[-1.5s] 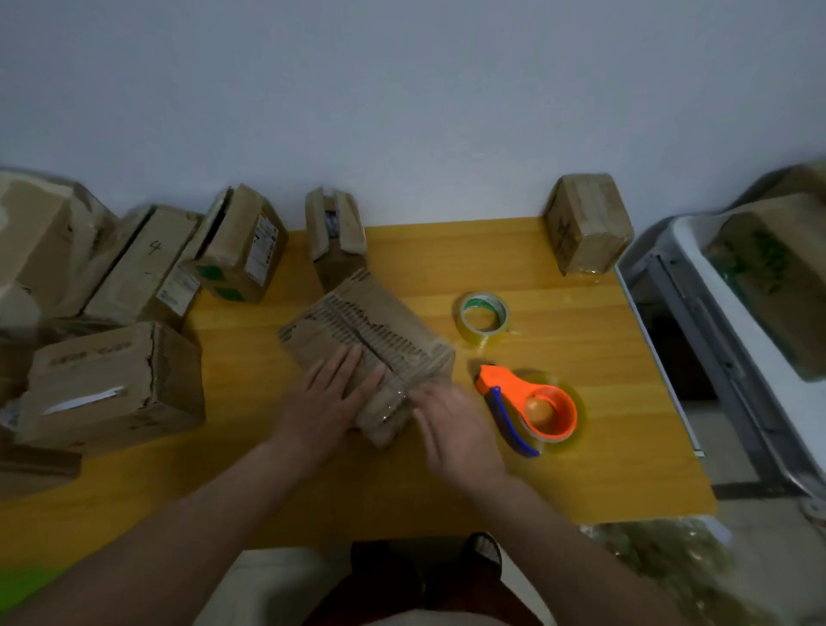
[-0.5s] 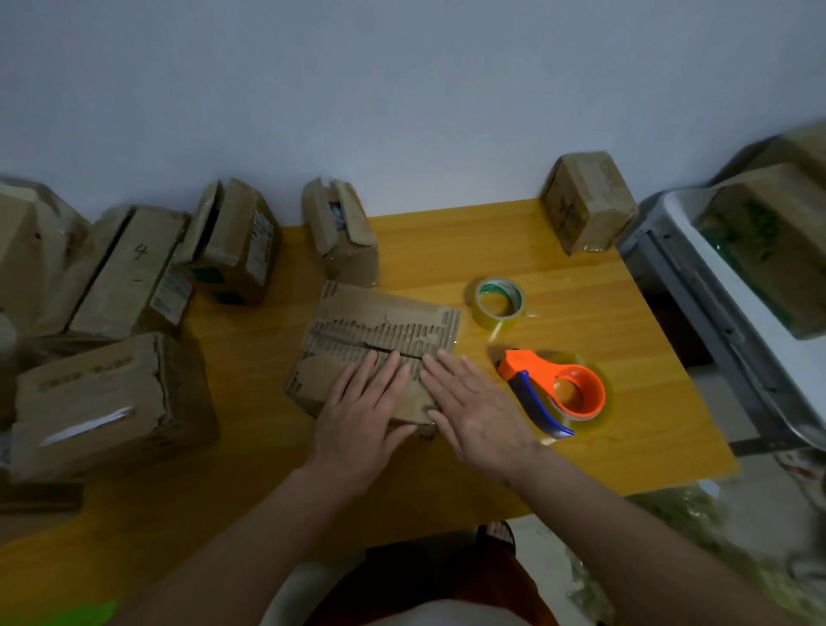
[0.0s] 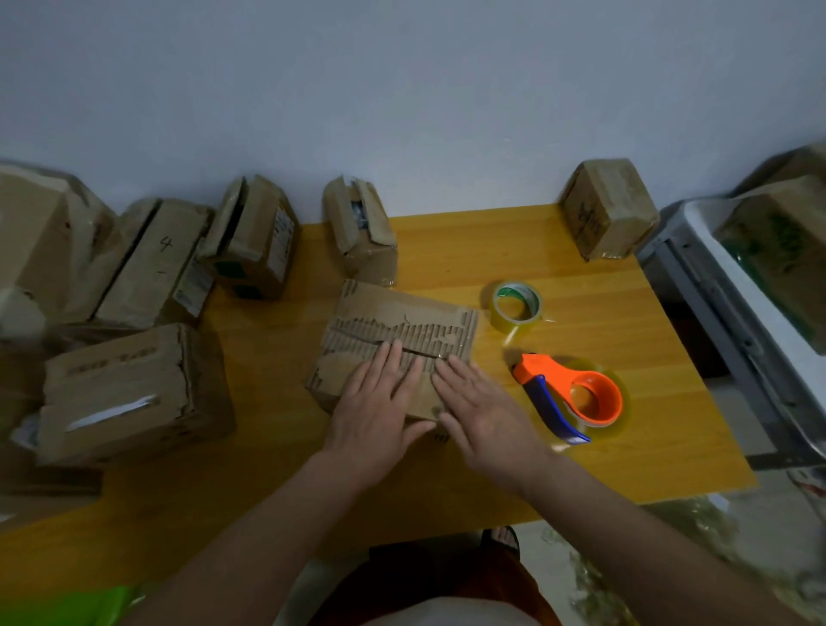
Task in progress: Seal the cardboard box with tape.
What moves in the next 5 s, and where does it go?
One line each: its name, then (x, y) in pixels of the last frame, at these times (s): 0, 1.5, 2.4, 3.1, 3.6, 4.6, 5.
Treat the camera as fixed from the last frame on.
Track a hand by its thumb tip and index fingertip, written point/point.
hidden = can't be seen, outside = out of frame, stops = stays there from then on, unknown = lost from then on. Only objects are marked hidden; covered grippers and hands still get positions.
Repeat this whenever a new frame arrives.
cardboard box with torn corrugated top: (394, 351) (393, 352) (379, 362) (377, 364) (368, 373) (355, 377) (352, 377)
left hand: (437, 417)/(413, 356) (456, 417)/(451, 331) (458, 413)/(434, 326) (457, 411)/(432, 324) (460, 395)/(414, 321) (435, 396)/(397, 330) (435, 398)/(398, 330)
right hand: (438, 405)/(439, 377) (494, 286)/(479, 293) (463, 289)/(454, 292) (467, 326)/(451, 334) (473, 338)/(448, 346) (456, 349)/(419, 352) (464, 355)/(428, 357)

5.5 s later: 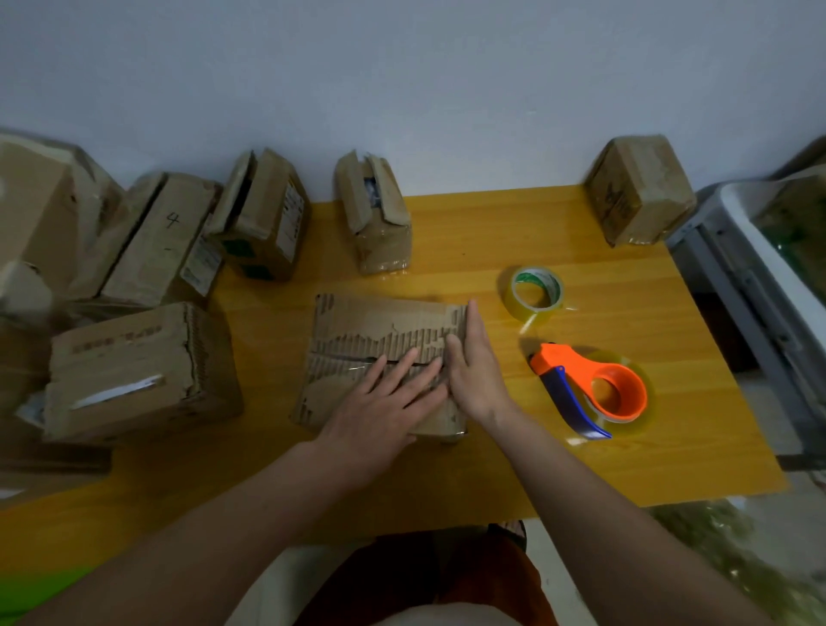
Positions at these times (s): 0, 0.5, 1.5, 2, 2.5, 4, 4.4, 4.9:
cardboard box with torn corrugated top: (385, 364) (385, 364) (411, 337) (420, 347) (438, 338) (443, 347) stops
orange and blue tape dispenser: (590, 387) (590, 387) (590, 387) (590, 387) (610, 367) (687, 362) (698, 336) (694, 337)
left hand: (423, 427)/(450, 370) (423, 428)/(450, 370) (399, 432)/(389, 349) (481, 428)/(465, 346) (529, 368)/(510, 305) (493, 245)/(507, 252) (536, 263)/(549, 294) (573, 281)/(574, 276)
right hand: (448, 335)/(466, 299) (456, 294)/(443, 323) (470, 324)/(484, 308) (554, 326)/(552, 326) (581, 396)/(599, 397) (656, 392)/(615, 393) (672, 368)/(621, 364) (657, 366)/(623, 362)

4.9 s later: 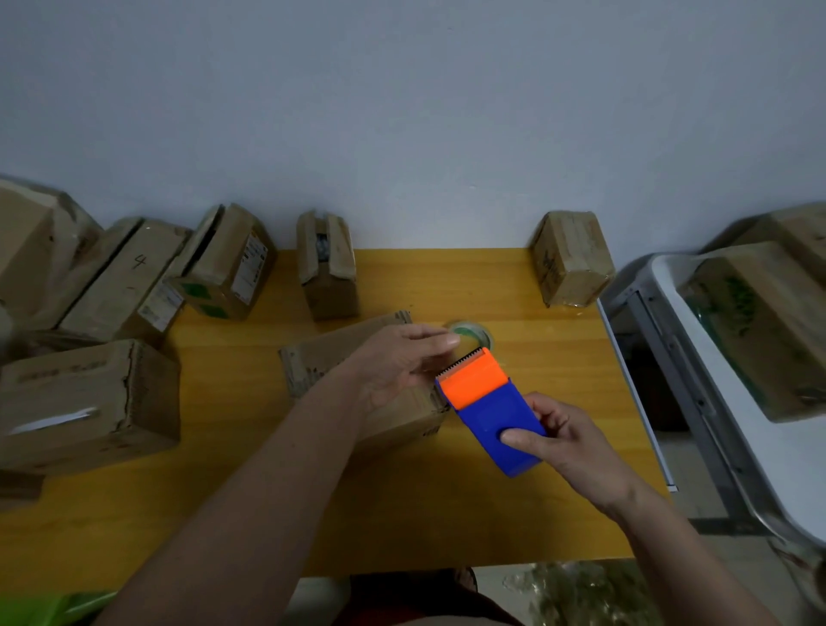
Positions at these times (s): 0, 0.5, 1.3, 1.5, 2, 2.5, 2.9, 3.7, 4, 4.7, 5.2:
cardboard box with torn corrugated top: (369, 394) (369, 394) (369, 394) (369, 394) (369, 394) (353, 395) (354, 397) (349, 385) stops
orange and blue tape dispenser: (493, 410) (497, 413) (461, 400) (458, 384) (448, 370) (451, 369) (475, 416) (476, 436) (491, 458) (504, 479) (505, 461)
left hand: (456, 347)/(457, 343) (449, 337)/(453, 333) (398, 296)/(395, 299) (406, 292)/(405, 299) (395, 301)/(370, 311) (385, 350)/(399, 307) (387, 351)/(398, 308) (422, 419)/(421, 347) (421, 416)/(434, 354) (421, 409)/(433, 357) (426, 408)/(435, 358)
right hand: (504, 429)/(498, 422) (501, 431)/(502, 430) (445, 377)/(443, 406) (443, 365)/(441, 387) (433, 346)/(436, 373) (437, 343)/(439, 373) (464, 398)/(468, 427) (466, 422)/(473, 449) (485, 447)/(489, 471) (505, 477)/(499, 495) (487, 434)/(512, 452)

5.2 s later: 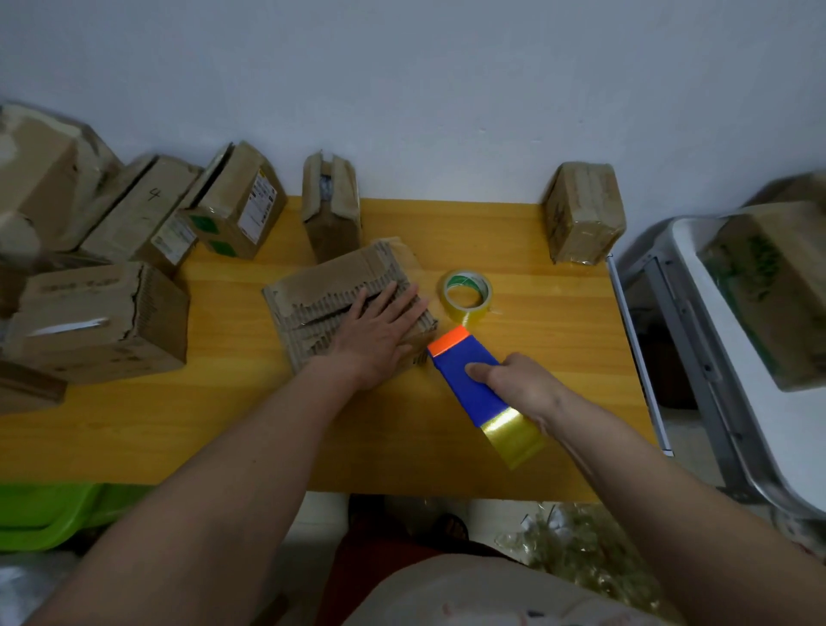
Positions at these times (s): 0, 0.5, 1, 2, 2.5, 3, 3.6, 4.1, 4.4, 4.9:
cardboard box with torn corrugated top: (346, 314) (340, 317) (338, 320) (329, 319) (317, 321) (319, 335) (321, 344) (313, 350) stops
orange and blue tape dispenser: (481, 390) (524, 371) (517, 390) stops
left hand: (412, 339)/(424, 292) (408, 339)/(412, 285) (401, 345)/(388, 284) (383, 350)/(381, 291) (377, 364)/(379, 300) (362, 388)/(378, 326) (349, 401)/(376, 342) (332, 405)/(365, 353) stops
right hand: (466, 361)/(488, 379) (500, 379)/(523, 390) (405, 355)/(421, 316) (405, 330)/(407, 317) (387, 310)/(384, 293) (397, 300)/(389, 293) (386, 305)/(372, 295) (399, 299)/(389, 288) (392, 273)/(366, 276) (367, 269)/(354, 297)

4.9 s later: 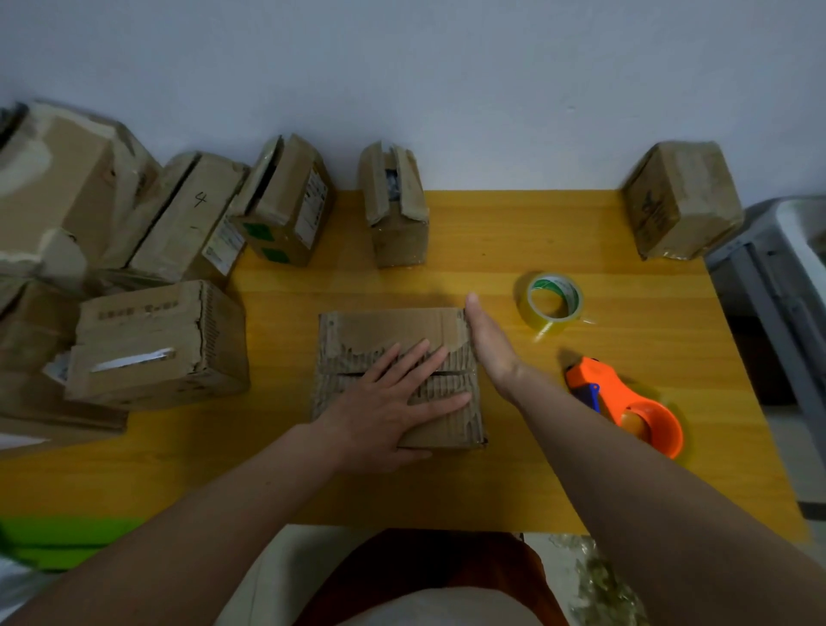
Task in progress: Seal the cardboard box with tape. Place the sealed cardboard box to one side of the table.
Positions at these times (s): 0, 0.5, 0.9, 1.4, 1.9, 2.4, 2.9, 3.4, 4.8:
cardboard box with torn corrugated top: (398, 377) (399, 376) (397, 375) (400, 374) (436, 320) (719, 249) (641, 173) (607, 195) (603, 194)
small narrow cardboard box: (394, 204) (394, 204) (394, 204) (394, 204) (394, 204) (394, 204) (394, 204) (394, 204) (383, 189)
left hand: (436, 449)/(472, 390) (444, 447)/(444, 356) (455, 451)/(440, 344) (335, 385)/(331, 372) (390, 328)/(369, 306) (688, 185)/(653, 192) (593, 89)/(603, 81) (606, 171)/(570, 162) (356, 225)/(349, 176)
right hand: (464, 287)/(438, 314) (464, 309)/(473, 293) (466, 385)/(468, 364) (472, 354)/(439, 359) (509, 313)/(513, 293) outside (738, 190)/(754, 193) (688, 213)/(694, 218) (398, 203)/(410, 178)

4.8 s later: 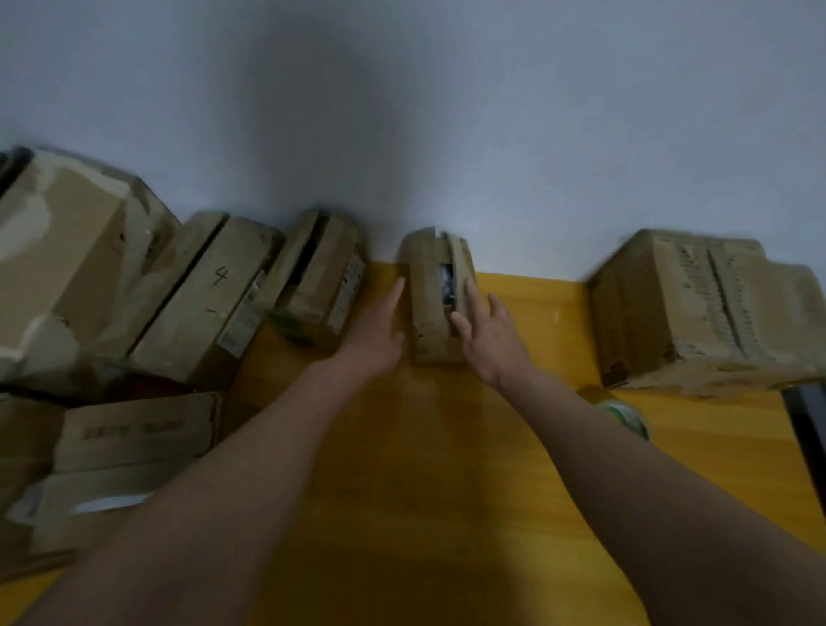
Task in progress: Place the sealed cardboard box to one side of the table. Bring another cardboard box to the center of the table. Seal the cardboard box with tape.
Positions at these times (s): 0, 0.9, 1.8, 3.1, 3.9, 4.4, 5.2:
orange and blue tape dispenser: (713, 602) (713, 602) (705, 595) (591, 623) outside outside (562, 614)
small narrow cardboard box: (439, 294) (485, 529) outside outside stops
left hand: (403, 332)/(400, 273) (487, 625)/(512, 535) outside/(525, 508) (437, 523)/(439, 506) (501, 579)/(499, 557) (450, 525)/(496, 552) (406, 534)/(418, 541)
right hand: (456, 312)/(469, 279) (515, 500)/(509, 459) (666, 610)/(731, 625) outside/(601, 621) outside/(592, 624) outside (526, 613)/(560, 576)

